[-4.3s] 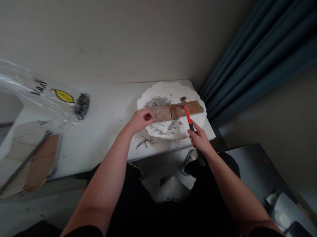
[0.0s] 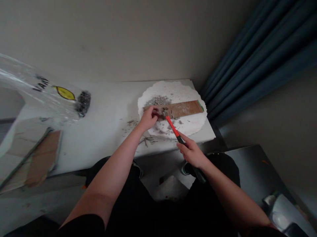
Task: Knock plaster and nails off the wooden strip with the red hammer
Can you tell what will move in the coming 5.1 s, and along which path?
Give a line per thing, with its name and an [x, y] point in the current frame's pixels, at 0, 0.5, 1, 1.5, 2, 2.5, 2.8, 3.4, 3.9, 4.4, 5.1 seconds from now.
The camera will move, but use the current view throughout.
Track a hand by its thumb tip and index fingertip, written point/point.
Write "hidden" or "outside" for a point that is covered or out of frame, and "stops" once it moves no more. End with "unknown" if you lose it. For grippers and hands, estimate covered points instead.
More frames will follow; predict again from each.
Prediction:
red and black claw hammer: [177, 134] [187, 128] [191, 125] [190, 125] [190, 125] [190, 125] [189, 126] [183, 133] [181, 133] stops
small metal nail: hidden hidden [141, 125] [136, 118] [164, 115] [164, 116] [165, 116] [165, 118] [165, 117] hidden hidden
left hand: [155, 117]/[159, 110] [137, 120]/[137, 119] [141, 126]/[139, 126] [135, 117]/[133, 115] [164, 116]/[163, 115] [165, 117]/[165, 117] [165, 118]/[165, 117] [165, 119]/[163, 112] [164, 119]/[164, 116] [159, 118]/[161, 112] [137, 126]/[137, 122]
right hand: [177, 144]/[175, 131] [184, 136]/[184, 124] [188, 132]/[189, 121] [187, 132]/[189, 122] [186, 133]/[188, 122] [186, 133]/[188, 122] [186, 134]/[187, 122] [182, 142]/[180, 128] [182, 142]/[179, 129] stops

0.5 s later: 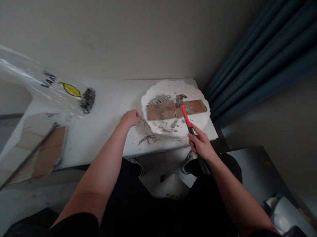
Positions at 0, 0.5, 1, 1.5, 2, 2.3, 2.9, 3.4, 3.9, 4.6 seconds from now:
red and black claw hammer: [190, 126] [194, 124] [193, 124] [193, 124] [193, 124] [192, 125] [186, 132] [184, 132] stops
small metal nail: hidden [144, 123] [139, 116] [167, 114] [167, 115] [168, 115] [168, 117] [168, 116] hidden hidden
left hand: [141, 118]/[140, 117] [144, 124]/[142, 124] [138, 115]/[136, 113] [167, 114]/[166, 114] [168, 116]/[168, 116] [168, 116]/[168, 116] [168, 118]/[166, 111] [167, 118]/[167, 115] [163, 117]/[165, 111] [140, 124]/[140, 121]
right hand: [187, 134]/[187, 122] [191, 131]/[192, 120] [190, 131]/[192, 121] [189, 132]/[191, 121] [189, 132]/[191, 121] [189, 132]/[190, 121] [185, 140]/[183, 127] [185, 141]/[182, 128] stops

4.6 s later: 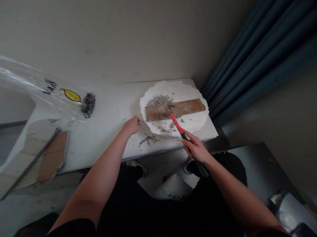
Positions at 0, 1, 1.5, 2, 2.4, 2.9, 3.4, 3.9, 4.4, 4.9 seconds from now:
red and black claw hammer: [181, 132] [189, 125] [189, 125] [189, 126] [189, 126] [189, 126] [184, 131] stops
small metal nail: [141, 123] [137, 117] [167, 116] stops
left hand: [139, 125]/[139, 122] [137, 120]/[138, 118] [166, 118]/[168, 118] [167, 117]/[170, 114] [167, 115]/[170, 113] [167, 116]/[170, 114] [167, 117]/[166, 110] stops
right hand: [181, 140]/[179, 128] [188, 132]/[187, 122] [187, 133]/[186, 122] [187, 133]/[186, 122] [187, 133]/[187, 122] [188, 133]/[187, 123] [185, 140]/[182, 127] stops

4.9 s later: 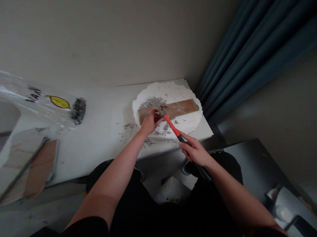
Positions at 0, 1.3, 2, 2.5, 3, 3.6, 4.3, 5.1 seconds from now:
red and black claw hammer: [178, 134] [177, 134] [176, 137] [187, 122] stops
small metal nail: hidden hidden hidden hidden hidden [154, 141] [158, 125] [162, 117]
left hand: [162, 120]/[159, 113] [153, 114]/[152, 108] [133, 118]/[132, 113] unknown
right hand: [178, 143]/[176, 130] [177, 144]/[175, 131] [176, 146]/[174, 132] [185, 128]/[185, 119] [185, 128]/[185, 119] [184, 128]/[185, 118] [184, 129]/[184, 119] [183, 130]/[184, 120]

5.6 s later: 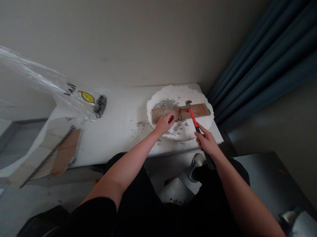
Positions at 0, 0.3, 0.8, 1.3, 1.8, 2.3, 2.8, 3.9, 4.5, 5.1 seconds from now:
red and black claw hammer: [196, 126] [196, 128] [192, 135] [191, 136] [189, 137] [187, 137] [200, 125] stops
small metal nail: hidden hidden hidden hidden hidden hidden hidden [159, 139] [173, 123] [177, 121]
left hand: [174, 120]/[175, 118] [174, 121]/[173, 114] [174, 121]/[173, 114] [173, 121]/[172, 113] [161, 116]/[160, 108] [142, 120]/[141, 116] [153, 142]/[153, 141] [155, 141]/[157, 142] [173, 125]/[173, 126] [177, 122]/[174, 112]
right hand: [193, 133]/[195, 123] [195, 137]/[194, 125] [194, 142]/[191, 130] [193, 143]/[191, 131] [190, 145]/[187, 134] [188, 144]/[185, 134] [198, 130]/[197, 123] stops

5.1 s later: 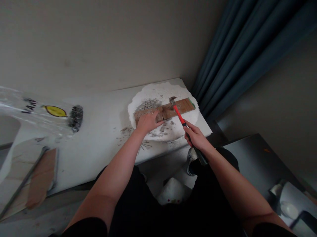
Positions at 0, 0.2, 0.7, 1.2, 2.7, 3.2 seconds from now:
small metal nail: [163, 120] [162, 119] [161, 116] [158, 115] [160, 117] [160, 118]
left hand: [163, 122]/[159, 112] [162, 120]/[158, 111] [161, 117]/[156, 110] [157, 116]/[160, 114] [159, 118]/[160, 117] [160, 119]/[161, 119]

